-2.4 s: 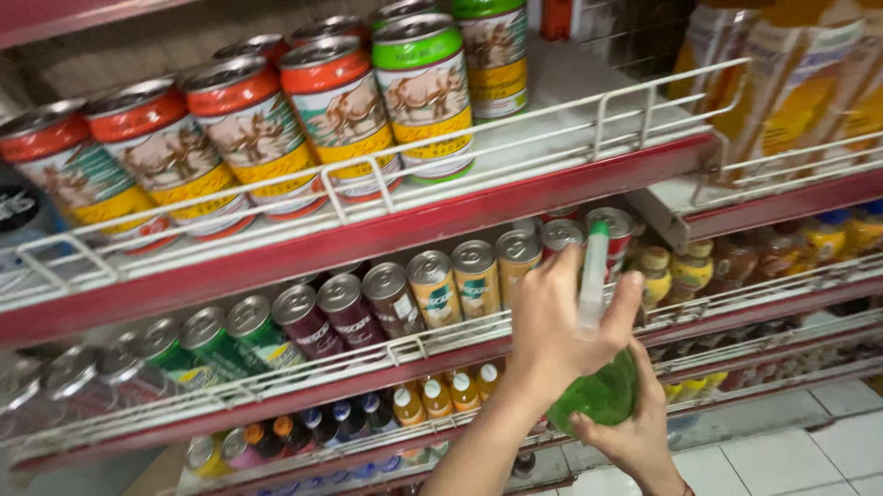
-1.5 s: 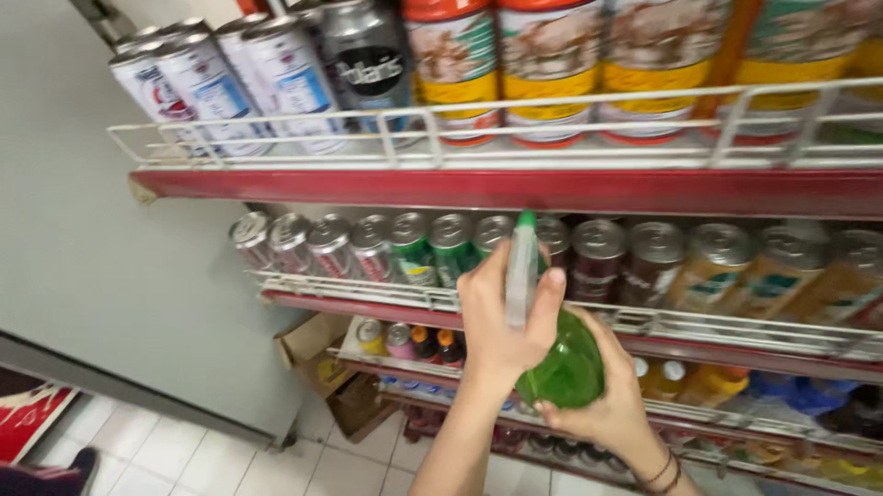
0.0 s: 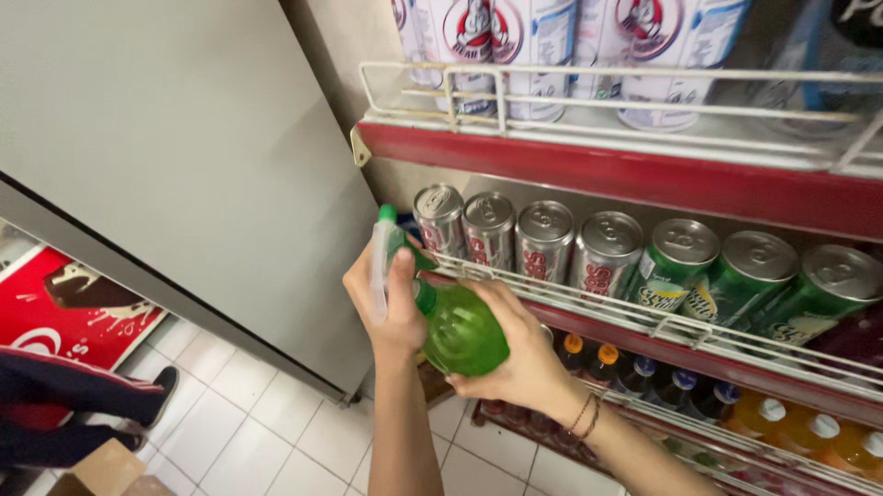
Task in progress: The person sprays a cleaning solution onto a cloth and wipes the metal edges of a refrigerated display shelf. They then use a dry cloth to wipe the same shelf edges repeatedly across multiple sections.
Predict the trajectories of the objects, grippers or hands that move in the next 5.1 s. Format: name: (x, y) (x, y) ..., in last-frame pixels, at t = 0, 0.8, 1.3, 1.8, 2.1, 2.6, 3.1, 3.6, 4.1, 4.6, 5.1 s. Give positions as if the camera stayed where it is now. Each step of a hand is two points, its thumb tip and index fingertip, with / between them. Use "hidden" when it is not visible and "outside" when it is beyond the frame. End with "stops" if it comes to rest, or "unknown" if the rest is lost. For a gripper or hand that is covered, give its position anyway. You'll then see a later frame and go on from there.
green spray bottle: (459, 328) (483, 354) (568, 358) (855, 427) outside outside outside hidden hidden hidden hidden
left hand: (407, 249)/(416, 253) (472, 336)/(480, 340) (517, 351)/(524, 364) (650, 395)/(645, 396) (742, 426)/(732, 424) outside outside outside outside outside outside
right hand: (455, 383)/(465, 286) (507, 452)/(511, 374) (545, 478)/(555, 396) outside/(670, 441) outside/(754, 476) outside outside outside outside unknown

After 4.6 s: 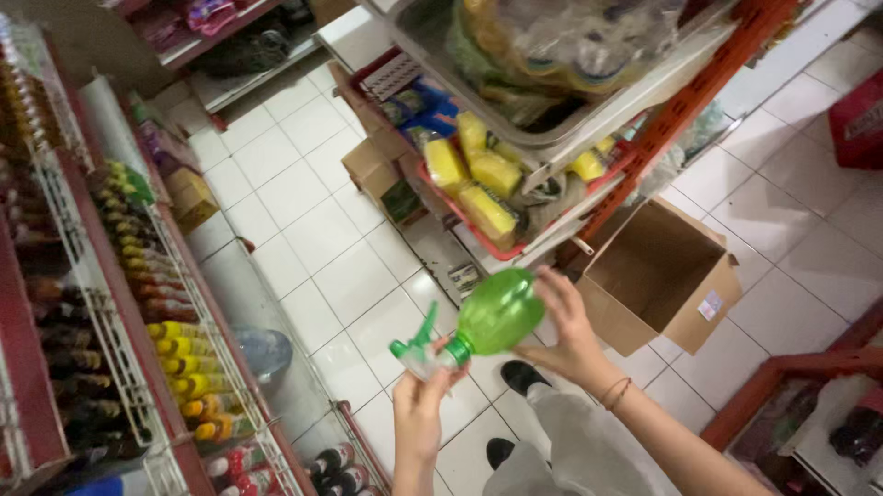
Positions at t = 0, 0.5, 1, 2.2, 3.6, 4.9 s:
green spray bottle: (495, 314) (501, 128) (513, 154) (556, 116) (556, 116) hidden
olive-brown cloth: (549, 200) (549, 200) (549, 200) (574, 205) (545, 306) hidden
left hand: (440, 367)/(444, 342) (468, 234)/(452, 226) (484, 220)/(473, 217) (498, 238)/(483, 230) (538, 335)/(517, 315) unknown
right hand: (513, 349)/(531, 279) (566, 278)/(571, 256) (557, 257)/(558, 253) (596, 226)/(583, 230) (590, 321)/(536, 287) outside

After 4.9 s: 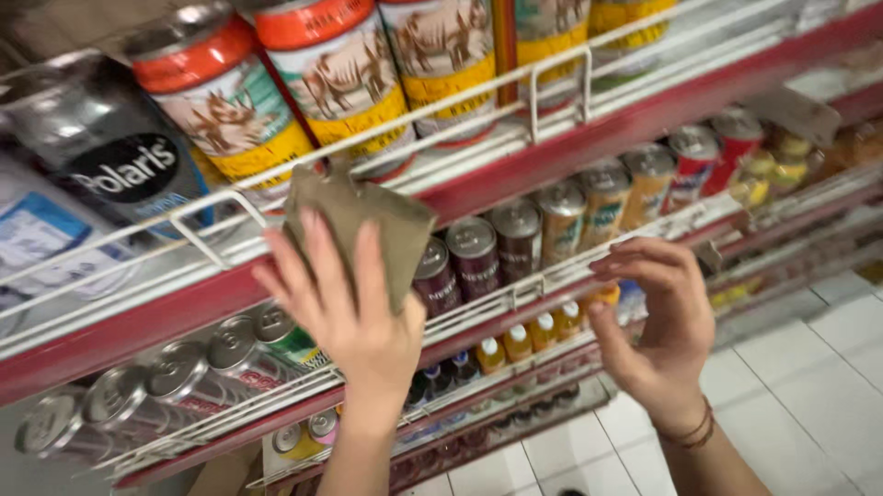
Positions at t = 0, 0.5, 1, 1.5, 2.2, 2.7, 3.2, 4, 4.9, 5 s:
olive-brown cloth: (359, 231) (522, 182) (772, 85) (865, 45) (366, 228) outside (133, 298) (170, 291) (49, 327) (185, 295)
left hand: (397, 275)/(374, 239) (550, 218)/(575, 174) (811, 133)/(842, 78) outside (391, 268)/(398, 215) (58, 436)/outside (169, 357)/(177, 314) (181, 337)/(175, 291) (124, 363)/(41, 316) (192, 328)/(185, 283)
right hand: (593, 300)/(615, 267) (716, 183)/(731, 160) outside outside (535, 261)/(536, 240) (368, 373)/(354, 343) (276, 387)/(242, 345) (203, 337)/(189, 210) (222, 311)/(212, 197) (220, 315)/(213, 199)

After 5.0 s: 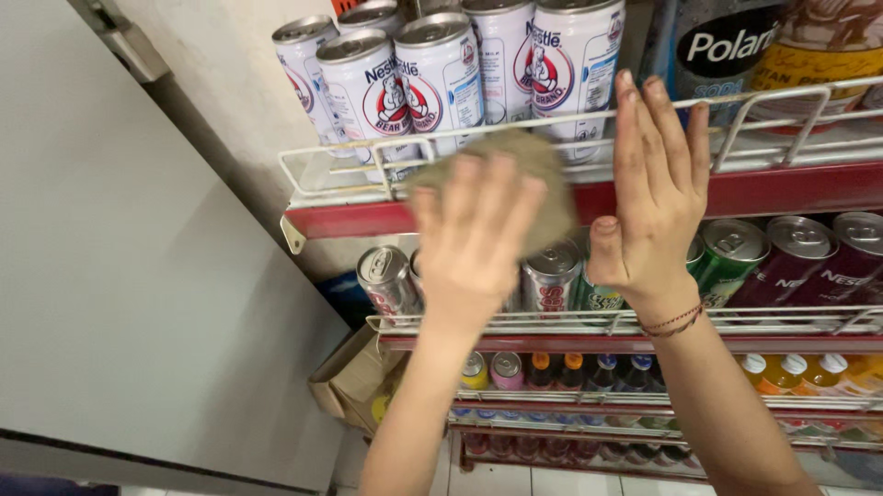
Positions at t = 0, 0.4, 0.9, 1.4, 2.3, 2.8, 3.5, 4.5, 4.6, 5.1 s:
olive-brown cloth: (499, 190) (455, 204) (767, 162) outside outside outside outside (822, 199) (747, 206) (396, 225)
left hand: (492, 221)/(528, 174) (479, 240)/(476, 187) (783, 191)/(830, 140) outside outside outside outside (803, 213)/outside (726, 219)/(809, 187) (405, 228)/(420, 198)
right hand: (605, 205)/(631, 94) (640, 230)/(633, 121) outside outside outside outside outside outside (860, 257)/outside (695, 234)/(697, 216)

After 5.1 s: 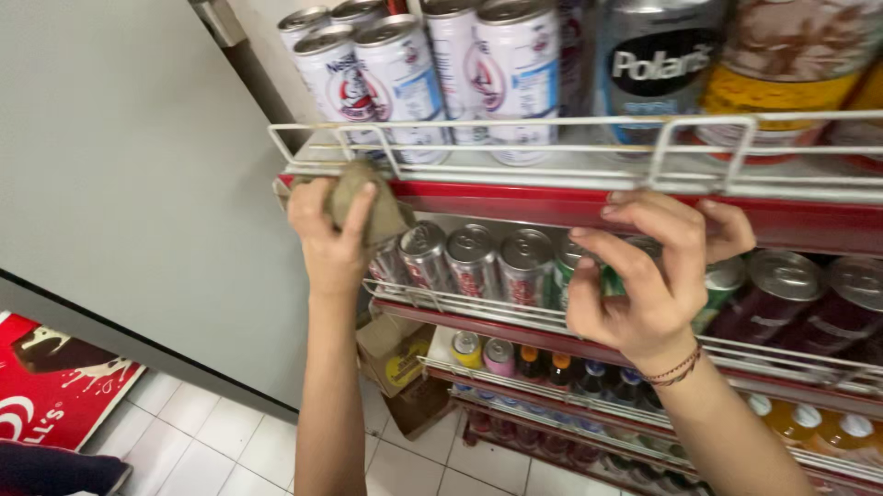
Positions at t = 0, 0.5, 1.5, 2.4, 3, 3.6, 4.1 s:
olive-brown cloth: (353, 204) (366, 203) outside outside hidden hidden outside
left hand: (369, 208)/(370, 182) (379, 223)/(385, 186) (187, 55)/outside (533, 13)/outside unknown
right hand: (596, 256)/(584, 238) (523, 219)/(513, 204) outside (741, 9)/outside unknown

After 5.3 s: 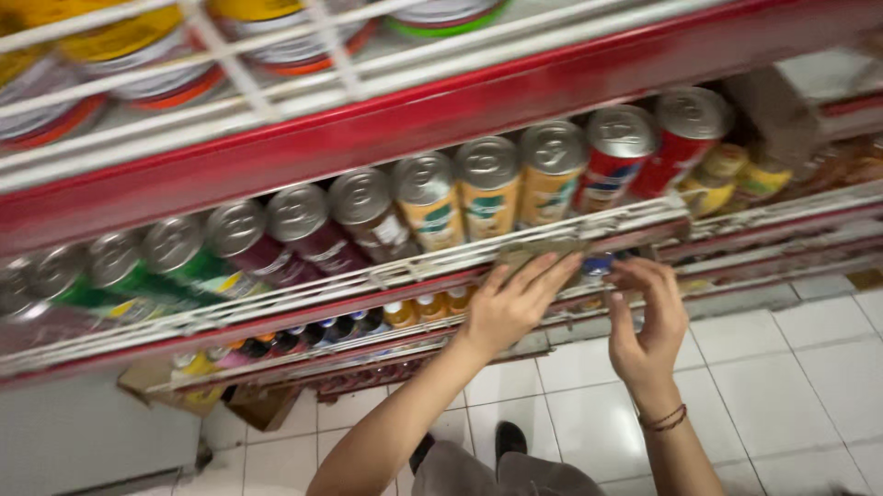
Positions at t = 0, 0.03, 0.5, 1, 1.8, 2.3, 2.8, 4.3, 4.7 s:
olive-brown cloth: (538, 256) (518, 264) (341, 296) (150, 347) (135, 368) (97, 381) (29, 383) (396, 334) (541, 324)
left hand: (553, 286)/(574, 255) (534, 289)/(556, 259) (358, 320)/(368, 295) (165, 360)/(173, 332) (137, 394)/(128, 356) (109, 405)/(97, 372) (44, 410)/(26, 371) (410, 353)/(411, 320) (558, 344)/(565, 311)
right hand: (616, 293)/(616, 267) (599, 295)/(598, 269) (337, 357)/(320, 333) (199, 383)/(171, 365) (229, 370)/(206, 352) (223, 368)/(191, 357) (216, 375)/(178, 357) (472, 379)/(460, 356) (622, 410)/(618, 388)

